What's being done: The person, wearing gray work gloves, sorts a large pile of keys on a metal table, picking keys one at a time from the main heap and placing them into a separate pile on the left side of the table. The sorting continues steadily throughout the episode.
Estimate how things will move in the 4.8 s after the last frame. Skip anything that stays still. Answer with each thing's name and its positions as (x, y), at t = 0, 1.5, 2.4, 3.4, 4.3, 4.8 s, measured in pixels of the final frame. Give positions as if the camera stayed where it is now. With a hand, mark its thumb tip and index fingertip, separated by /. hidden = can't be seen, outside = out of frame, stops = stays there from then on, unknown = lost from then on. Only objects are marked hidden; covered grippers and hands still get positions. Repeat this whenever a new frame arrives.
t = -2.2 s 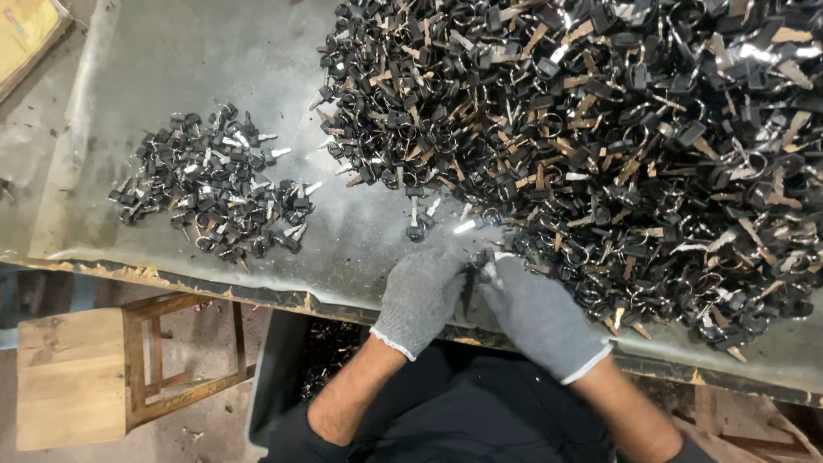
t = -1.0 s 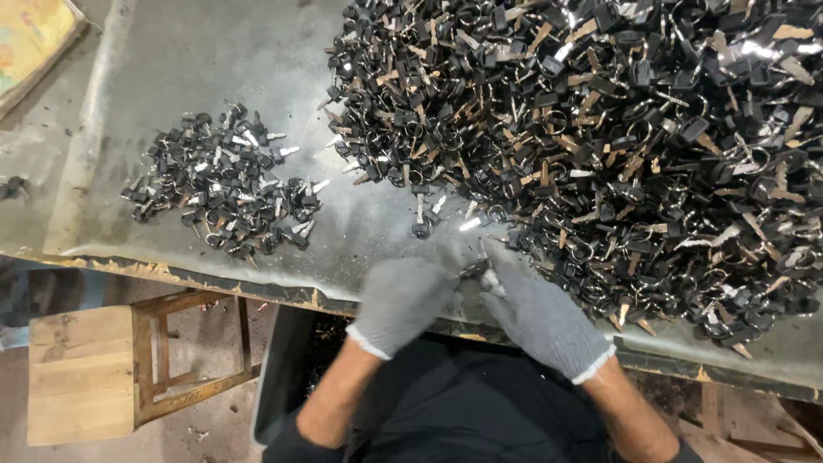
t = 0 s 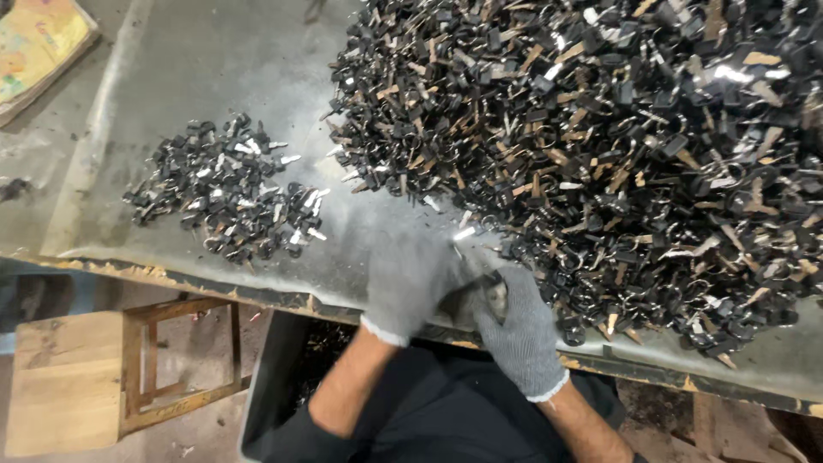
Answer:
small silver metal tool: (496, 296) hidden (482, 288) (479, 286) (489, 293) (496, 291)
left hand: (452, 255)/(437, 256) (460, 282)/(467, 273) (458, 292)/(459, 284) (457, 295)/(455, 284) (457, 296)/(446, 303) (457, 286)/(455, 259)
right hand: (480, 304)/(498, 268) (502, 294)/(504, 283) (498, 293)/(502, 258) (485, 298)/(479, 269) (487, 313)/(490, 257) (494, 311)/(509, 283)

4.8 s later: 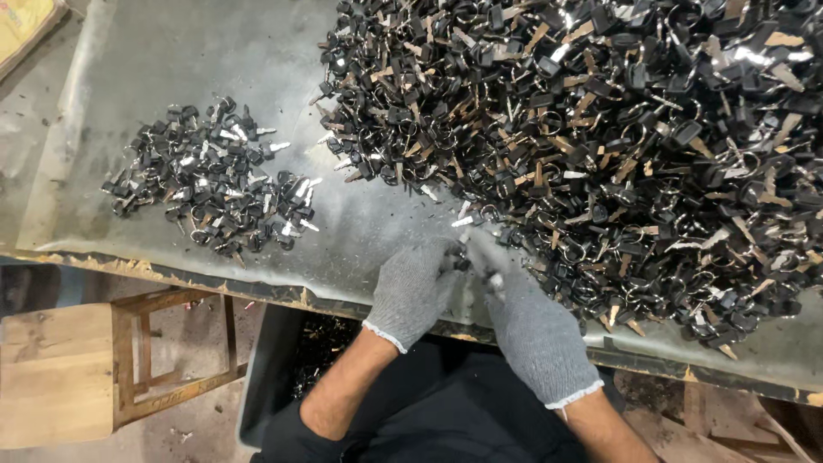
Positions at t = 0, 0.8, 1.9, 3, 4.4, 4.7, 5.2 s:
small silver metal tool: (494, 280) (487, 269) (477, 271) (477, 281) (485, 285) (485, 280) (486, 273)
left hand: (454, 277)/(452, 249) (455, 277)/(452, 272) (452, 283)/(452, 267) (458, 284)/(449, 286) (456, 283)/(450, 271) (455, 281)/(457, 267) (452, 278)/(468, 257)
right hand: (492, 301)/(507, 273) (482, 285)/(481, 242) (481, 280)/(495, 261) (487, 295)/(492, 243) (478, 300)/(491, 277) (483, 285)/(496, 268) (489, 294)/(491, 263)

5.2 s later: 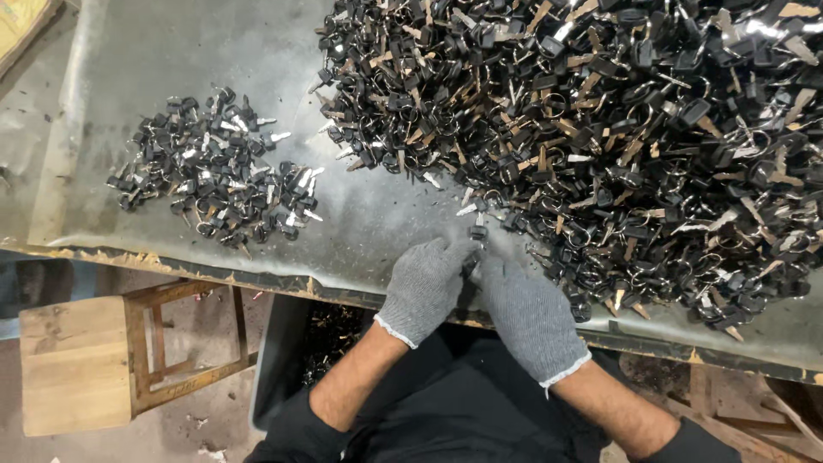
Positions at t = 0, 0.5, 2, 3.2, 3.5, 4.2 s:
black-headed keys on a ring: (480, 203) (480, 203) (475, 216) (485, 235) (485, 239) (478, 241)
left hand: (457, 265)/(472, 244) (463, 266)/(463, 244) (475, 211)/(470, 198) (460, 265)/(469, 241) (461, 269)/(469, 241) (466, 267)/(465, 259)
right hand: (494, 280)/(495, 249) (487, 267)/(501, 251) (493, 270)/(490, 231) (491, 275)/(503, 232) (493, 291)/(504, 241) (497, 275)/(495, 223)

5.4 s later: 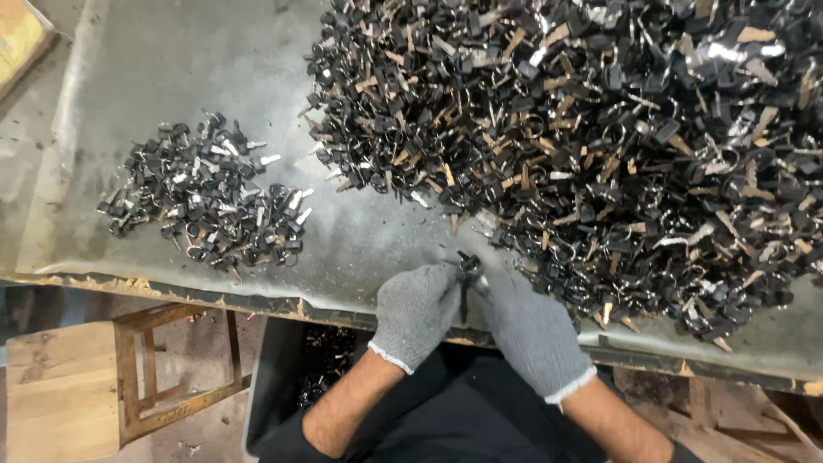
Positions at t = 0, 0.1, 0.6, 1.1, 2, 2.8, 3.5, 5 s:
small silver metal tool: (481, 280) (473, 291) (480, 277) (478, 301) (478, 284) hidden hidden (466, 275)
left hand: (455, 286)/(454, 279) (456, 288)/(453, 282) (457, 289)/(451, 288) (456, 291)/(454, 269) (448, 283)/(449, 250) (451, 272)/(456, 263) (447, 277)/(448, 270) (445, 283)/(458, 260)
right hand: (483, 305)/(485, 259) (483, 305)/(489, 290) (473, 304)/(479, 242) (479, 319)/(493, 299) (478, 300)/(488, 252) (490, 280)/(497, 268) (478, 285)/(489, 268) (478, 288)/(485, 274)

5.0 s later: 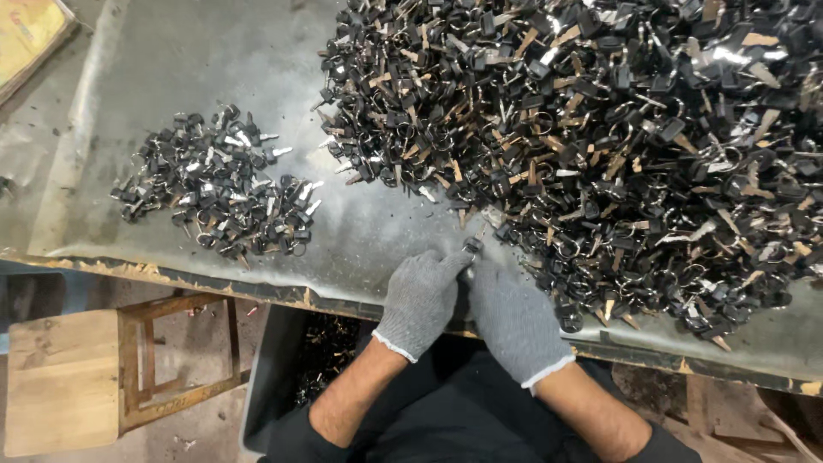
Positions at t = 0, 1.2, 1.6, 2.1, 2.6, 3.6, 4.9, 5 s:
black-headed keys on a ring: hidden hidden hidden (465, 252) (476, 240) (475, 249) (320, 190) (320, 190)
small silver metal tool: (469, 273) (474, 271) (457, 298) (474, 256) (477, 263) (483, 276) (474, 282) (471, 286)
left hand: (449, 279)/(462, 257) (462, 284)/(450, 284) (460, 264)/(482, 226) (451, 264)/(458, 244) (455, 266)/(458, 254) (459, 277)/(450, 275) (453, 263)/(460, 244) (462, 264)/(475, 246)
right hand: (481, 285)/(488, 271) (482, 281)/(502, 274) (461, 308)/(472, 290) (473, 278)/(482, 267) (485, 268)/(492, 261) (491, 296)/(498, 249) (478, 297)/(497, 251) (469, 300)/(481, 278)

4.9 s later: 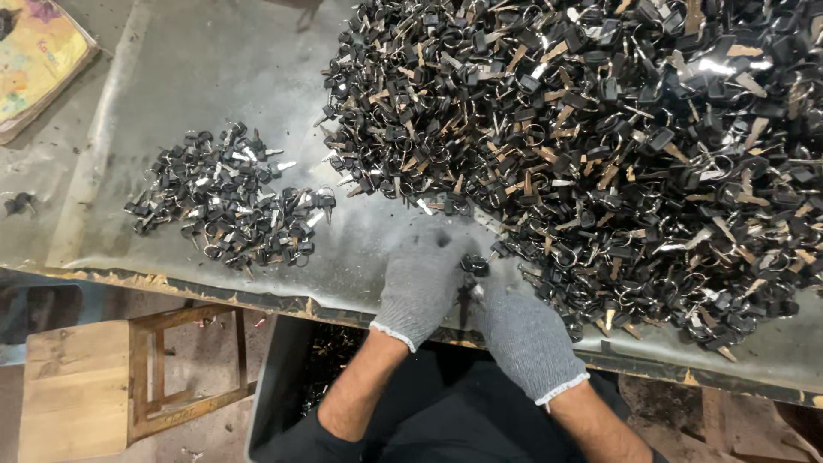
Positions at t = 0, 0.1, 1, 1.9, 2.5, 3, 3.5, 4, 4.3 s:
small silver metal tool: (476, 292) (473, 297) (477, 285) (487, 266) (481, 287) (481, 285) (479, 283) (476, 282) hidden
left hand: (455, 273)/(462, 255) (464, 274)/(476, 256) (459, 289)/(463, 274) (455, 287)/(455, 277) (458, 304)/(450, 303) (465, 296)/(453, 298) (479, 278)/(482, 269) (457, 285)/(467, 268) (464, 281)/(468, 269)
right hand: (481, 307)/(499, 262) (472, 310)/(483, 289) (488, 300)/(501, 288) (493, 286)/(504, 281) (486, 308)/(500, 297) (483, 304)/(501, 285) (481, 314)/(484, 300) (481, 295)/(495, 281) (501, 300)/(502, 289)

